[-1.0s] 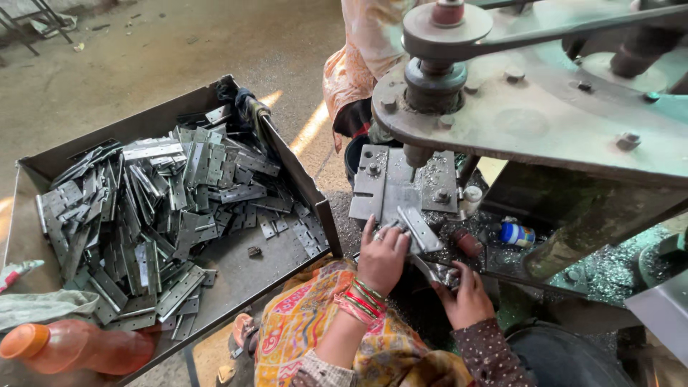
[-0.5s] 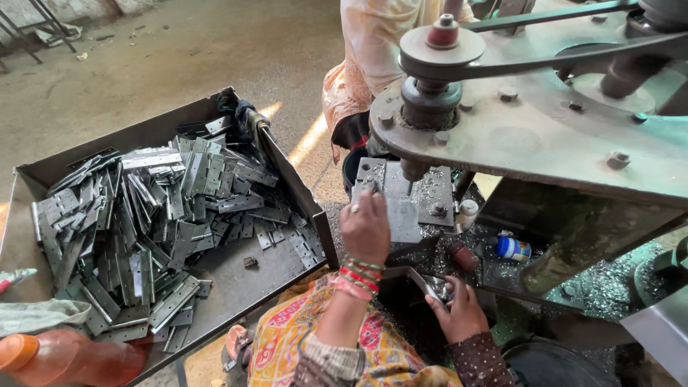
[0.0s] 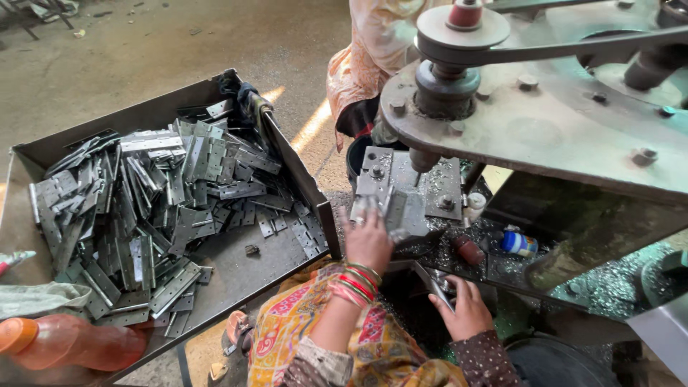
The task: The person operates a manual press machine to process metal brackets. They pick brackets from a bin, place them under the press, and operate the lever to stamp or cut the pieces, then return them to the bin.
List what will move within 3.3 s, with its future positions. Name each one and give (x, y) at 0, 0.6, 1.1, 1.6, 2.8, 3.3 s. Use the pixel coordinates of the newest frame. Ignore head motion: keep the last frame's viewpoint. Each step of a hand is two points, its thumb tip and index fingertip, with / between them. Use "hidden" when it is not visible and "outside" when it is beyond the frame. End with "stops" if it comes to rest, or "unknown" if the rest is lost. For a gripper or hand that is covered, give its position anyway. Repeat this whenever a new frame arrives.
steel hinge bracket: (373, 210) (399, 196) (398, 195) (398, 180) stops
left hand: (401, 227)/(378, 204) (408, 218)/(401, 204) (404, 217)/(397, 203) (407, 202)/(397, 188) (406, 200)/(402, 192) (404, 206)/(401, 197)
right hand: (432, 293)/(451, 275) (427, 312)/(447, 295) (429, 315)/(446, 309) (429, 304)/(449, 299) stops

